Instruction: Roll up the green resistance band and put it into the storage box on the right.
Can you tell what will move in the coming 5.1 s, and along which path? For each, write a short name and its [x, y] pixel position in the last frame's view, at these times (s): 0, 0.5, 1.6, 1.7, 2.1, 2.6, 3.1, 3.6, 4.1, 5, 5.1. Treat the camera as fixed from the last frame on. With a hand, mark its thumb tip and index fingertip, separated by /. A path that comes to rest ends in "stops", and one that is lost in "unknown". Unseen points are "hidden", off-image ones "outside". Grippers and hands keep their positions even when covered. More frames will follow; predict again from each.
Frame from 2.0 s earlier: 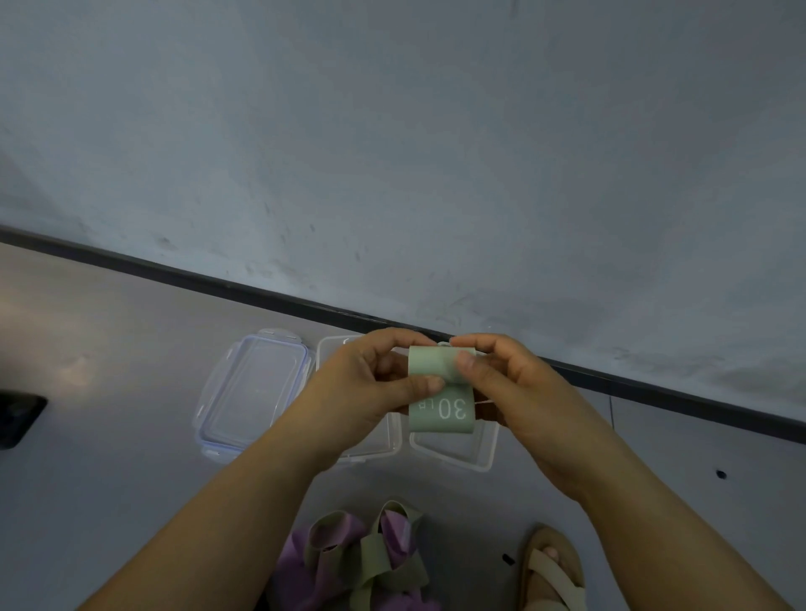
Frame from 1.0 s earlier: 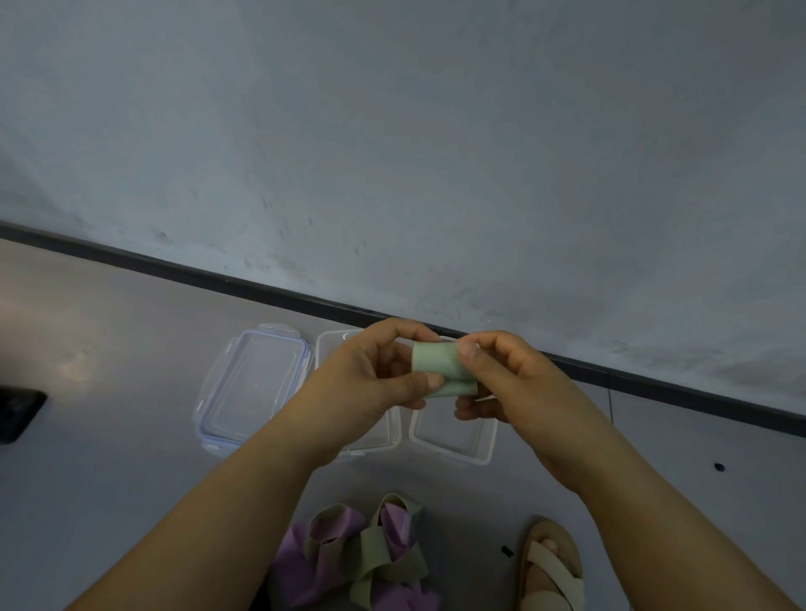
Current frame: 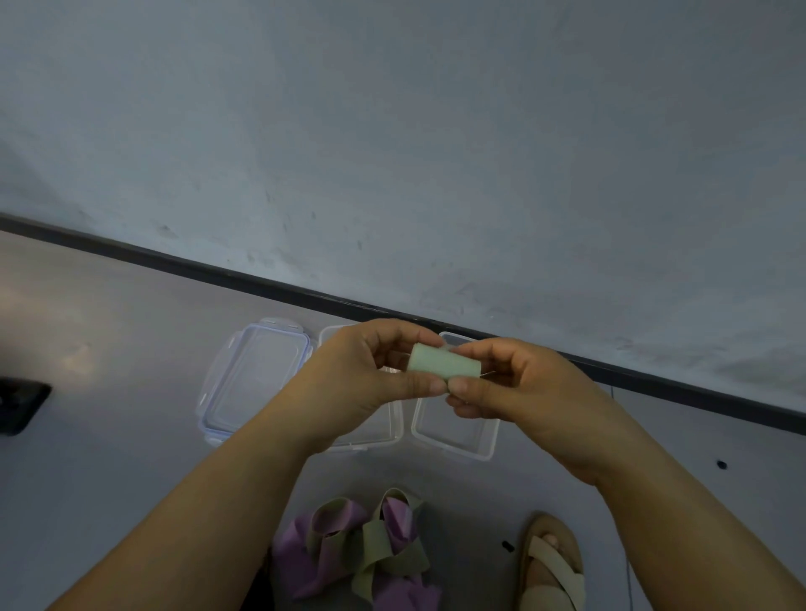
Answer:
rolled green resistance band: [445, 364] [443, 347] [448, 393] [449, 395] [455, 399] [460, 394] [455, 409] [433, 398] [436, 392] [494, 395] [506, 403]
larger clear storage box: [361, 388] [361, 388] [361, 388] [361, 388] [361, 388] [361, 388] [361, 388] [361, 380] [366, 372] [361, 371] [357, 375]
left hand: [447, 386]/[445, 343] [434, 354]/[447, 332] [440, 394]/[454, 377] [443, 393]/[453, 378] [449, 396]/[460, 388] [468, 406]/[473, 361] [390, 422]/[390, 404] [359, 440]/[366, 423] [366, 375]/[367, 382] [345, 419]/[349, 419] [337, 428]/[343, 424]
right hand: [445, 381]/[441, 352] [432, 387]/[450, 336] [430, 445]/[426, 353] [423, 455]/[419, 350] [427, 443]/[426, 370] [442, 391]/[445, 370] [446, 388]/[456, 385] [426, 395]/[430, 383] [427, 389]/[433, 377] [490, 393]/[490, 376] [499, 402]/[501, 386]

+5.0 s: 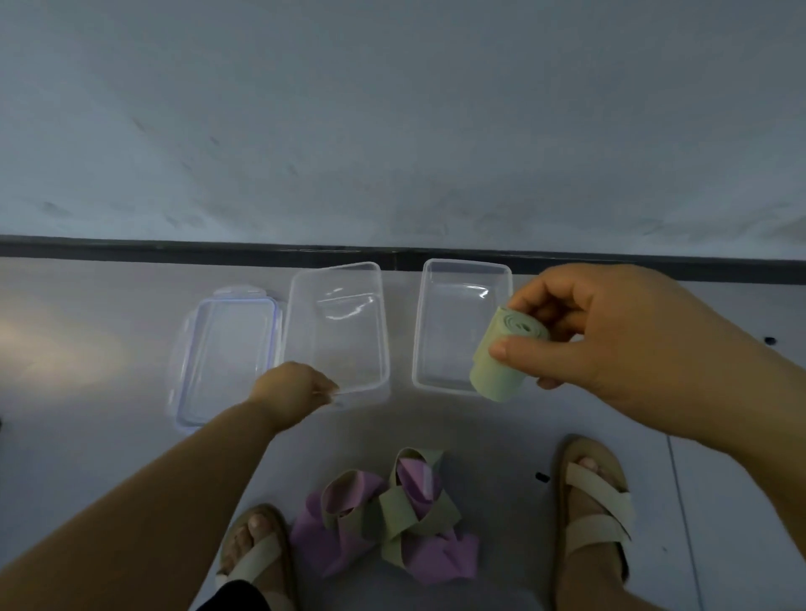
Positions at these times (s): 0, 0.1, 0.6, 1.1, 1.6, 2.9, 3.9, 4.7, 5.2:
rolled green resistance band: [506, 355] [526, 362] [584, 380] [638, 346] [674, 332] [487, 383] [440, 396] stops
smaller clear storage box: [462, 326] [462, 326] [463, 328] [504, 319] [525, 338] [462, 342] stops
left hand: [329, 391]/[336, 388] [326, 401]/[333, 393] [441, 385]/[451, 372] [497, 321]/[508, 322] [514, 326]/[533, 323] [421, 389]/[419, 393] [418, 391]/[423, 390] [419, 391]/[422, 392] [409, 396]/[410, 405]
right hand: [500, 358]/[495, 324] [517, 365]/[514, 334] [582, 388]/[567, 357] [642, 346]/[632, 323] [669, 321]/[674, 301] [482, 383]/[487, 369] [434, 400]/[432, 387] [435, 393]/[443, 375] [436, 390]/[440, 383]

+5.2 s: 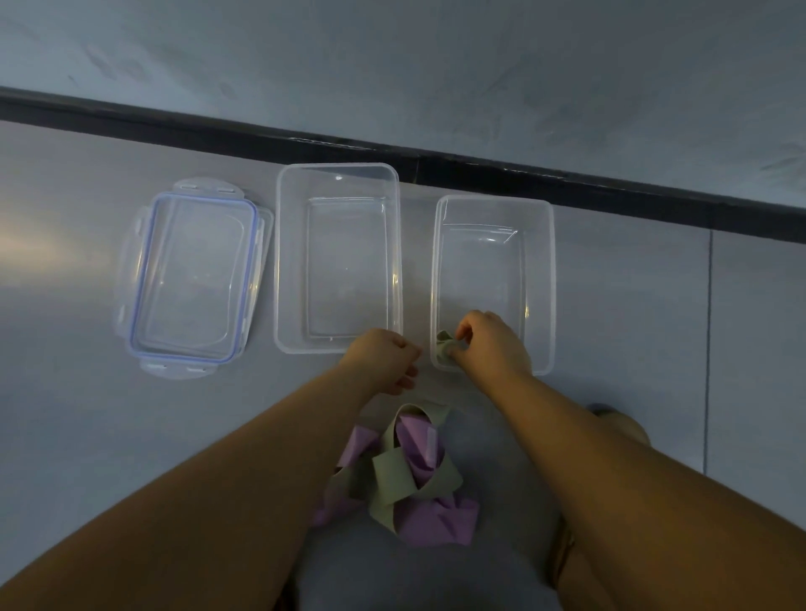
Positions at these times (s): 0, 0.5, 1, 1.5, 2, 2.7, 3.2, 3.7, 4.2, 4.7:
tangle of green and purple bands: [398, 479] [398, 479] [398, 479] [377, 498] outside hidden hidden hidden hidden hidden
left hand: [418, 347]/[418, 356] [410, 351]/[412, 357] [396, 364]/[394, 375] [358, 456]/[358, 436] [380, 582]/[389, 560] unknown
right hand: [451, 341]/[457, 333] [448, 342]/[457, 328] [445, 343]/[454, 337] [399, 460]/[393, 459] [449, 518]/[447, 494] unknown

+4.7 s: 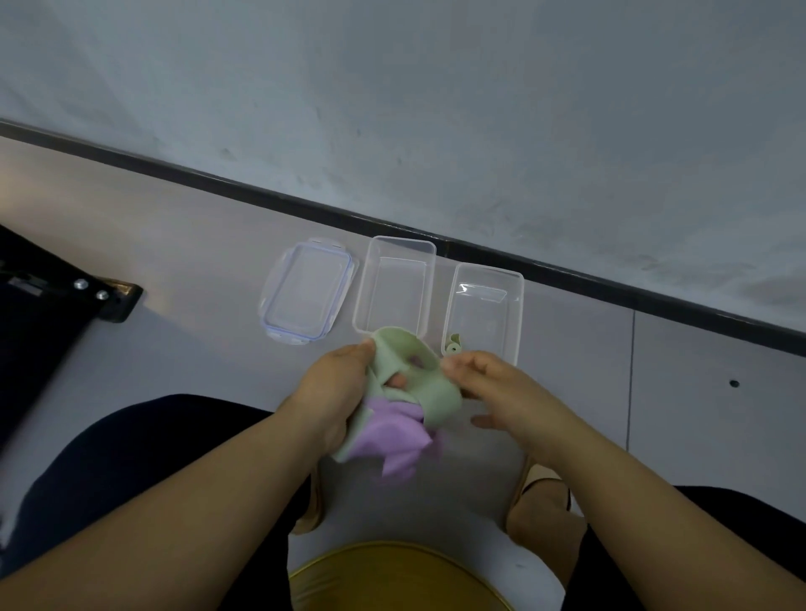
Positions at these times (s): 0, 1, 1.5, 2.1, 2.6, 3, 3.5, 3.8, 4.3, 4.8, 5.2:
tangle of green and purple bands: [398, 399] [420, 395] [423, 391] [431, 385] [413, 393] [421, 406] [416, 389] [399, 388] [396, 396] [411, 385] [360, 384]
left hand: [371, 340]/[391, 360] [409, 332]/[415, 348] [357, 347]/[373, 346] [389, 341]/[402, 347] [386, 328]/[395, 362] [436, 365]/[422, 368] [387, 339]/[392, 343] [382, 330]/[386, 337] [351, 314]/[363, 324] [324, 329]/[328, 333] [327, 333]/[347, 339]
right hand: [437, 361]/[435, 366] [492, 352]/[488, 353] [506, 347]/[500, 348] [506, 334]/[501, 340] [429, 394]/[434, 386] [454, 346]/[447, 357] [463, 330]/[457, 365] [447, 367]/[457, 342] [452, 368]/[453, 368] [481, 338]/[474, 349] [463, 394]/[464, 405]

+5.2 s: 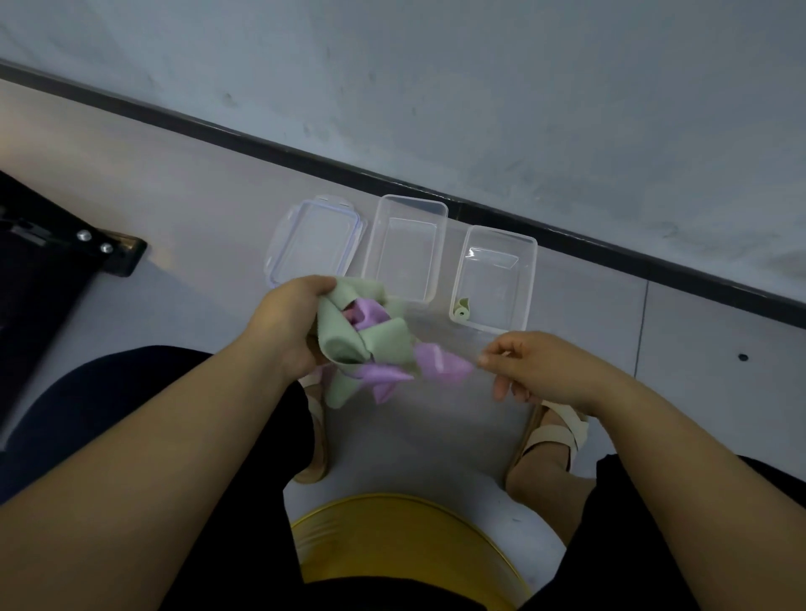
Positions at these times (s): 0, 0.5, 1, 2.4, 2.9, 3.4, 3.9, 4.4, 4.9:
tangle of green and purple bands: [371, 340] [396, 341] [394, 322] [332, 329] [384, 323] [417, 323] [422, 299] [415, 315] [371, 333]
purple resistance band: hidden hidden hidden [519, 375] [445, 432] stops
left hand: [338, 288]/[358, 295] [375, 285]/[397, 293] [360, 252]/[386, 259] [312, 299]/[330, 304] [347, 270]/[364, 278] [352, 292]/[359, 296] [370, 284]/[394, 298] [351, 272]/[368, 288] [367, 288]/[379, 295]
right hand: [475, 353]/[475, 365] [465, 329]/[467, 320] [440, 357]/[432, 339] [508, 322]/[509, 318] [413, 365]/[408, 347] [456, 301]/[471, 317] [480, 296]/[463, 282] [475, 281]/[446, 297] [414, 339]/[419, 324]

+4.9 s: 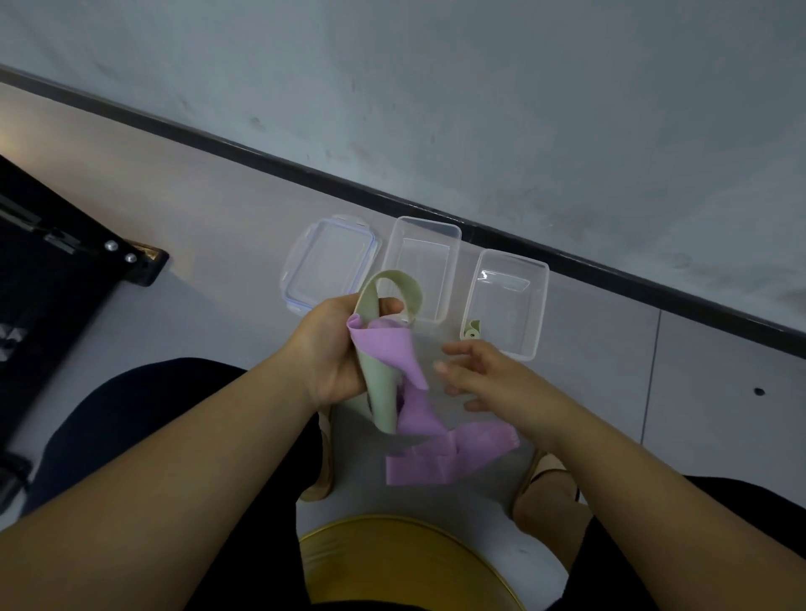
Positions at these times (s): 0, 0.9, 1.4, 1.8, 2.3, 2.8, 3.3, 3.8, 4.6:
tangle of green and purple bands: [388, 354] [361, 351] [391, 377] [412, 362] [432, 362] [445, 366] [435, 342] [409, 344] [460, 384]
left hand: [385, 310]/[398, 318] [330, 301]/[345, 311] [386, 324]/[392, 329] [393, 310]/[412, 315] [399, 342]/[389, 350] [421, 347]/[414, 351] [361, 266]/[364, 273] [387, 290]/[394, 293] [477, 362]/[459, 376]
right hand: [429, 361]/[433, 346] [560, 270]/[531, 287] [498, 306]/[497, 314] [428, 387]/[439, 368] [453, 349]/[444, 346] [513, 330]/[502, 320] [505, 348]/[491, 349] [453, 335]/[445, 338] [486, 315]/[480, 327]

